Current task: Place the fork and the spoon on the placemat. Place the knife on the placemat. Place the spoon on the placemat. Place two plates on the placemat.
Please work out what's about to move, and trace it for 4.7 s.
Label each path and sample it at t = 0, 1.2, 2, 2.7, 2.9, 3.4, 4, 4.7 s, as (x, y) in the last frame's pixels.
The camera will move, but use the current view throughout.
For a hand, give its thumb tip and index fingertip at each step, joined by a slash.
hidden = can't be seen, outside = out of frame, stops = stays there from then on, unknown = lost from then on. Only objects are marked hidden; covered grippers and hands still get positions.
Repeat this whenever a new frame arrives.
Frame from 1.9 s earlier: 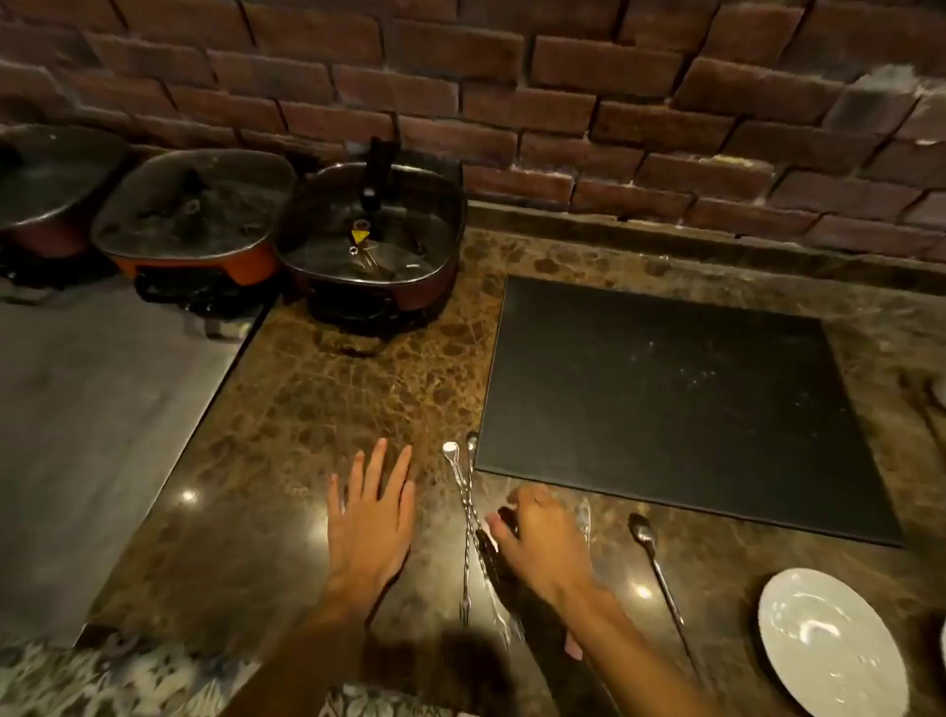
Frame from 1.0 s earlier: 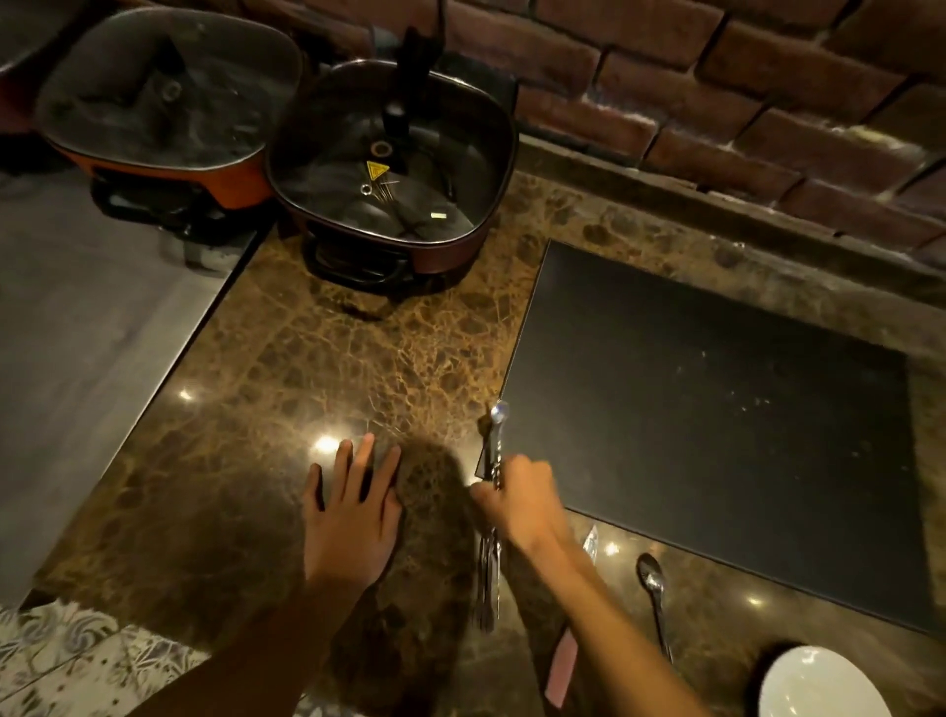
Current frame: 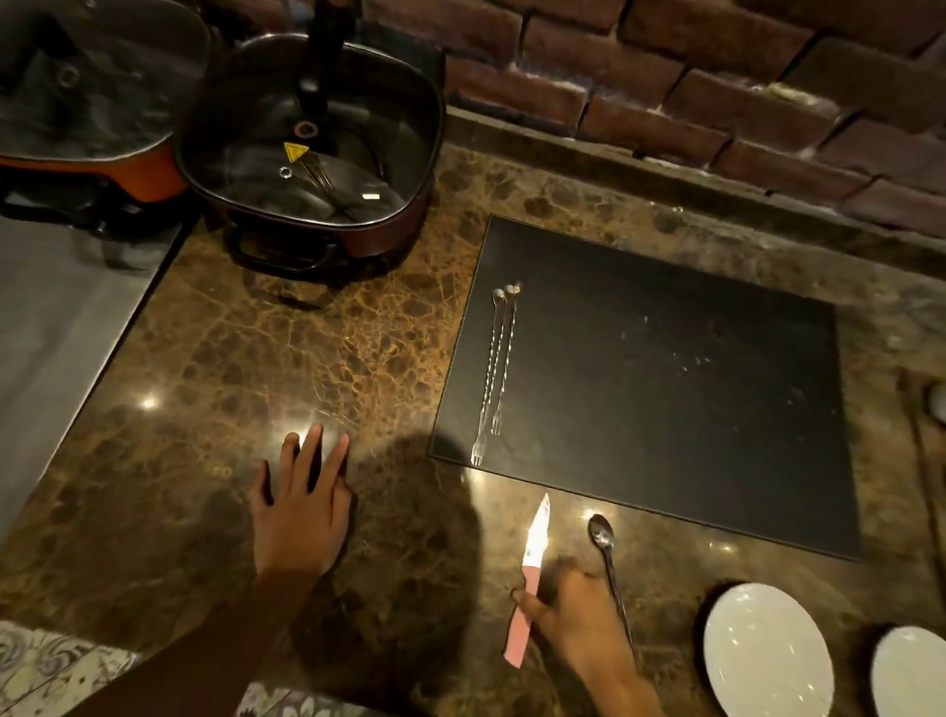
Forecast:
pink-handled knife: (529, 579) (564, 390) stops
metal spoon: (613, 582) (613, 582) (611, 587) (638, 392) (632, 385) (637, 392) stops
small white plate: (769, 658) (769, 658) (769, 658) (769, 658) (769, 658) (769, 658) (769, 658) (784, 619)
left hand: (336, 483)/(337, 443) (332, 485)/(334, 439) (352, 486)/(337, 443) (351, 487)/(337, 442) (351, 487)/(337, 442) (350, 488)/(337, 442) (443, 548)/(399, 494) (660, 608)/(600, 543)
right hand: (513, 587)/(541, 592) (561, 404)/(578, 429) (595, 555)/(603, 570) (634, 364)/(646, 370) (635, 366)/(648, 363) (654, 401)/(665, 406) (725, 564)/(725, 547) (784, 549)/(776, 552)

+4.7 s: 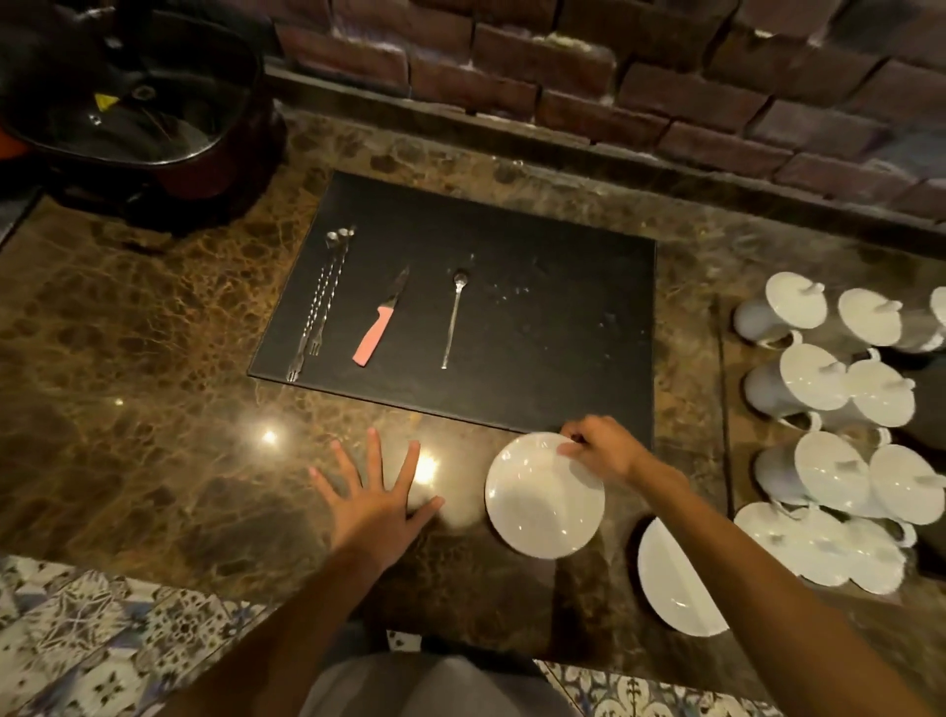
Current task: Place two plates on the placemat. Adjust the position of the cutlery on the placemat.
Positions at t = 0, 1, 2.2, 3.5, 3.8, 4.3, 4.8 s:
small white plate: (544, 495) (581, 290) stops
small white plate: (684, 579) (684, 579) (578, 391) stops
left hand: (440, 493)/(410, 449) (453, 482)/(420, 418) (477, 506)/(440, 436) (225, 436)/(217, 377) (229, 396)/(230, 353) (252, 314)/(261, 286) (262, 296)/(274, 269)
right hand: (562, 442)/(563, 448) (609, 347)/(608, 356) (614, 401)/(617, 405) (333, 406)/(335, 404) (314, 383)/(314, 382) (332, 295)/(330, 295) (331, 284)/(338, 283)

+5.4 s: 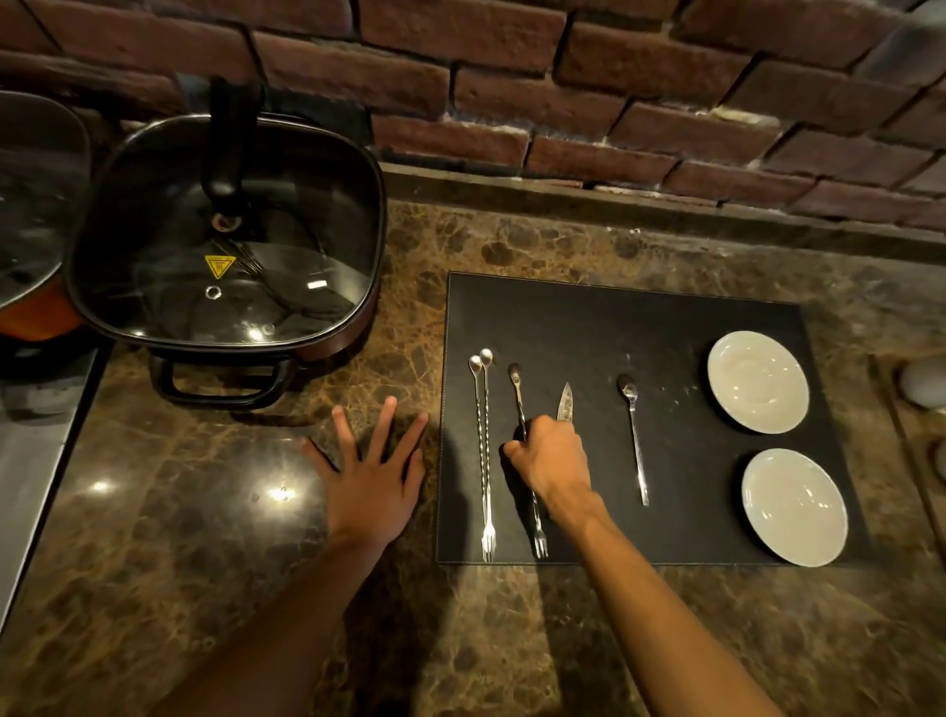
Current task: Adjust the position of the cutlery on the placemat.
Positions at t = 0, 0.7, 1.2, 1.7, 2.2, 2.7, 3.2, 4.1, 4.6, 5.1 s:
twisted metal bar spoon with fork end: (480, 454) (480, 454) (480, 454) (480, 454) (480, 454) (480, 454) (480, 454) (463, 453) stops
twisted metal bar spoon with fork end: (488, 451) (488, 451) (488, 451) (488, 451) (486, 454) (488, 453) (501, 457) (500, 419) (500, 419) (499, 455)
twisted metal bar spoon with fork end: (528, 458) (524, 452) (519, 451) (516, 453) (501, 411) stops
right hand: (511, 442)/(524, 451) (523, 439)/(529, 444) (524, 435)/(526, 443) (511, 430)/(515, 433) (488, 440)/(491, 444) (489, 445)/(488, 451) (497, 457)/(501, 474) (471, 443)/(472, 434) (464, 435)/(472, 440) (505, 447)/(508, 441)

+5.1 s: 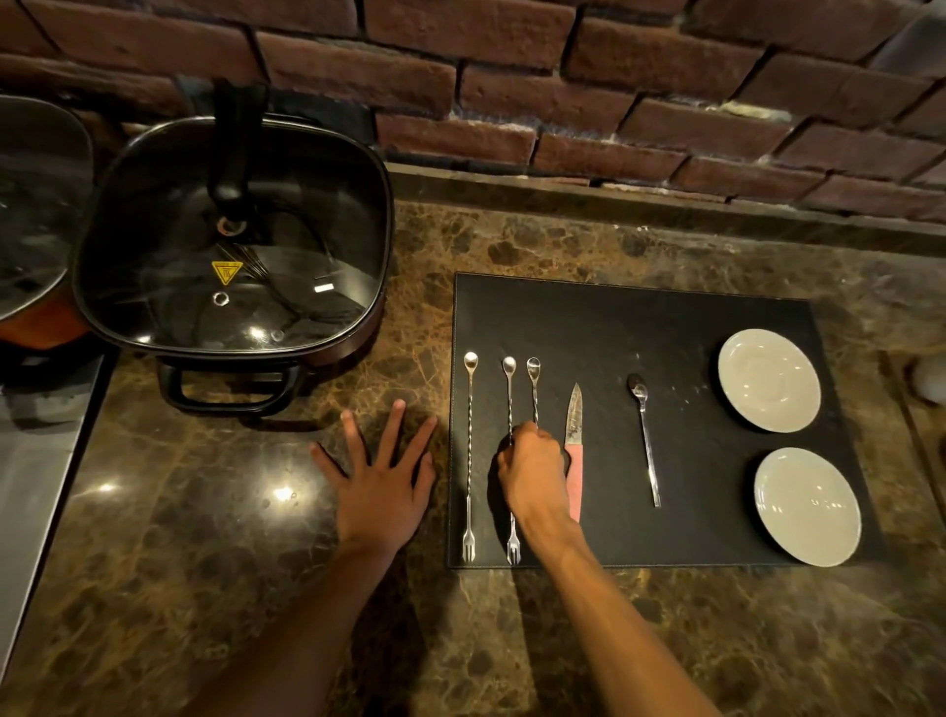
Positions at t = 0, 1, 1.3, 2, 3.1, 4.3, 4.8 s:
pink-handled knife: (573, 454) (573, 454) (574, 446) (596, 443) stops
metal spoon: (646, 439) (646, 439) (646, 439) (646, 439) (649, 442) (667, 444) (665, 442)
right hand: (515, 450)/(519, 444) (508, 444)/(510, 451) (554, 448)/(563, 449) (594, 470)/(603, 476) (653, 480)/(659, 477) (667, 482)/(673, 477) (665, 474)/(675, 467)

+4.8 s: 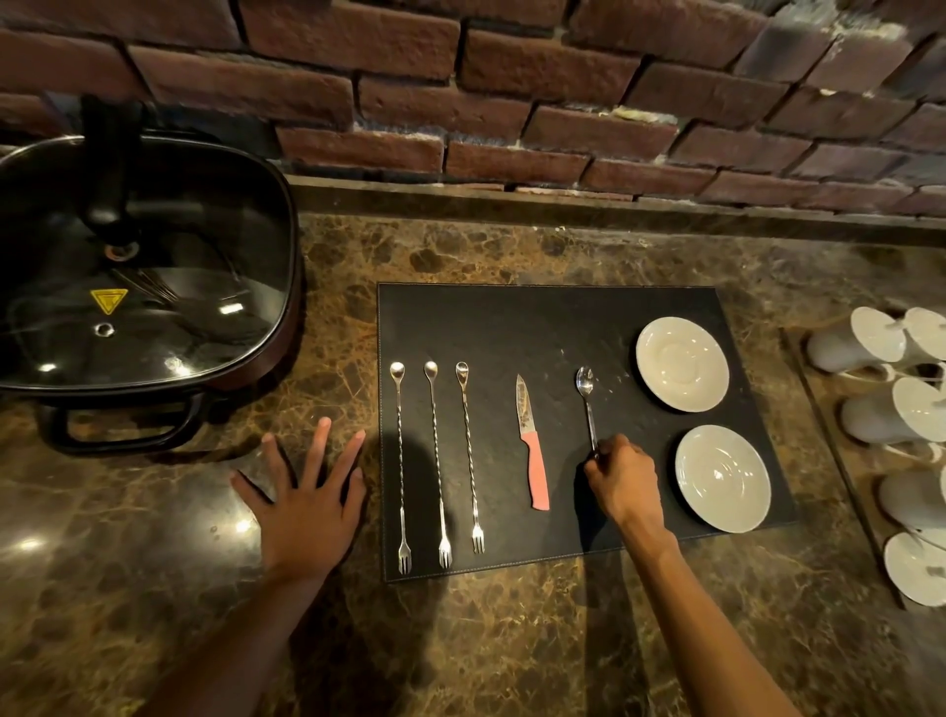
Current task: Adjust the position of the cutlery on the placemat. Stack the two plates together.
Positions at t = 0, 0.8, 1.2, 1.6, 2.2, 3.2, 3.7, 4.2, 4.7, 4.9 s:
small white plate: (723, 478) (723, 478) (723, 478) (723, 478) (723, 478) (723, 478) (723, 478) (727, 480) (730, 440) (710, 401)
left hand: (356, 481)/(353, 438) (356, 480)/(353, 441) (356, 481)/(352, 439) (356, 483)/(354, 441) (344, 451)/(349, 429) (725, 531)/(701, 441) (775, 495)/(739, 441) (697, 477)/(661, 452) (687, 433)/(680, 414) (664, 401)/(659, 382)
right hand: (593, 463)/(602, 455) (539, 464)/(555, 468) (523, 462)/(543, 469) (522, 464)/(539, 474) (533, 455)/(547, 455) (896, 546)/(918, 457) (908, 504)/(882, 437) (767, 483)/(761, 464) (768, 435)/(759, 436) (753, 394)/(740, 396)

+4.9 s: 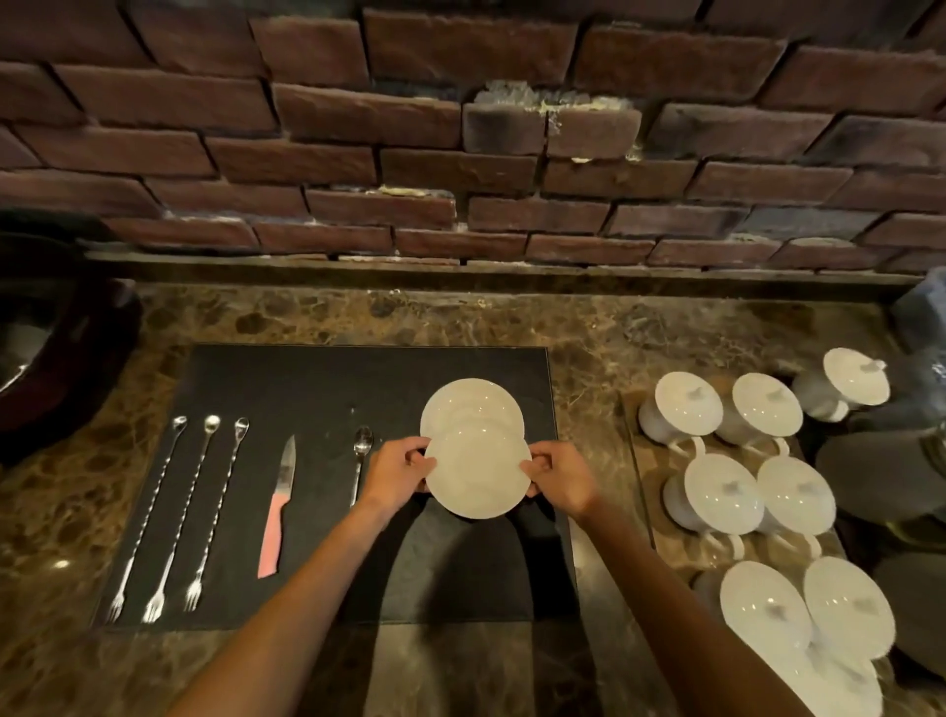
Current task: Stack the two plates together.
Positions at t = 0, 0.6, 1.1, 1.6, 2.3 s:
small white plate: (471, 411) (471, 411) (471, 431) (468, 480) (463, 497)
small white plate: (477, 469) (471, 428) (471, 428) (468, 475) (463, 495)
left hand: (428, 466)/(435, 446) (429, 418)/(426, 392) (429, 424)/(426, 420) (421, 467)/(421, 462) (411, 479)/(413, 479)
right hand: (525, 464)/(518, 465) (510, 423)/(520, 418) (510, 431)/(514, 420) (508, 482)/(508, 469) (508, 495)/(515, 485)

